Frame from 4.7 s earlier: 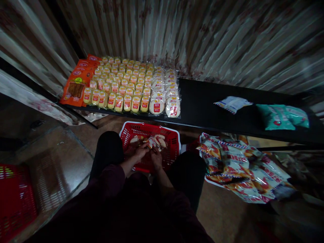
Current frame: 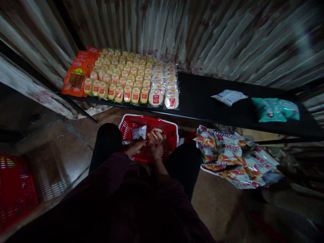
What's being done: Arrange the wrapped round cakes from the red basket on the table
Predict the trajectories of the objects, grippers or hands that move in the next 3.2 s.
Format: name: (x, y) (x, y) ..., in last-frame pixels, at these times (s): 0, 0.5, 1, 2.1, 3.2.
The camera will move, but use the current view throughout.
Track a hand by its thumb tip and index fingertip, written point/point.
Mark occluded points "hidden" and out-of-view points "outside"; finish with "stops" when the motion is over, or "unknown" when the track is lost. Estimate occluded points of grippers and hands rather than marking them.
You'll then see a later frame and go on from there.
right hand: (154, 143)/(154, 140) (144, 145)/(144, 143) (146, 145)/(144, 144) (151, 140)/(150, 139) (154, 140)/(154, 136)

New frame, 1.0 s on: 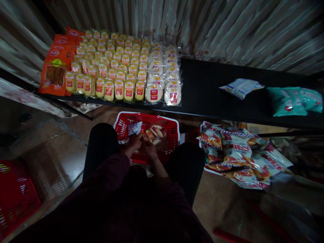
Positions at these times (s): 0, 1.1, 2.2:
right hand: (144, 144)/(142, 143) (150, 139)/(148, 138) (152, 142)/(152, 136)

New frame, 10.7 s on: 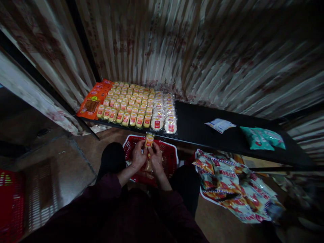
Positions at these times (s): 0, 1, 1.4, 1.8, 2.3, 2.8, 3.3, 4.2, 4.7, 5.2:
yellow wrapped cake with red label: (149, 141) (148, 127) (148, 126) (147, 124) (148, 123) stops
left hand: (146, 148)/(146, 142) (145, 137)/(148, 130) (145, 135)/(149, 128) (146, 135)/(150, 127) (146, 135)/(150, 128) (147, 135)/(151, 128) (146, 135)/(151, 127) (147, 130)/(151, 126) (148, 129)/(152, 124) (149, 128)/(153, 122)
right hand: (150, 146)/(151, 142) (150, 132)/(152, 130) (149, 131)/(150, 129) (150, 130)/(150, 127) (151, 131)/(150, 128) (152, 133)/(150, 129) (157, 130)/(157, 123) (156, 126)/(162, 118) stops

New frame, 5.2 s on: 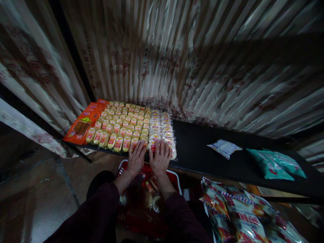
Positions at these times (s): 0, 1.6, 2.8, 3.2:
left hand: (143, 154)/(147, 147) (143, 159)/(147, 149) (135, 205)/(140, 203) (138, 201)/(142, 198)
right hand: (152, 150)/(157, 141) (151, 156)/(153, 146) (142, 205)/(139, 203) (150, 196)/(148, 190)

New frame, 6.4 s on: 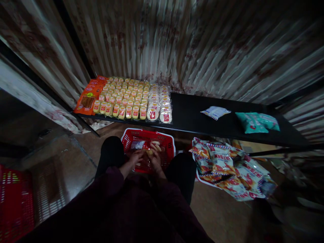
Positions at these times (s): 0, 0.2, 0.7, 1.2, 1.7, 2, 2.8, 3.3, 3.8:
yellow wrapped cake with red label: (149, 153) (146, 153) (144, 152) (145, 151) (147, 149) stops
left hand: (143, 154)/(143, 152) (143, 153)/(142, 151) (143, 155)/(141, 151) (145, 156)/(143, 150) (147, 155)/(145, 148) (148, 154)/(146, 148) (148, 151)/(147, 149) (146, 150)/(146, 148) (144, 149)/(145, 148)

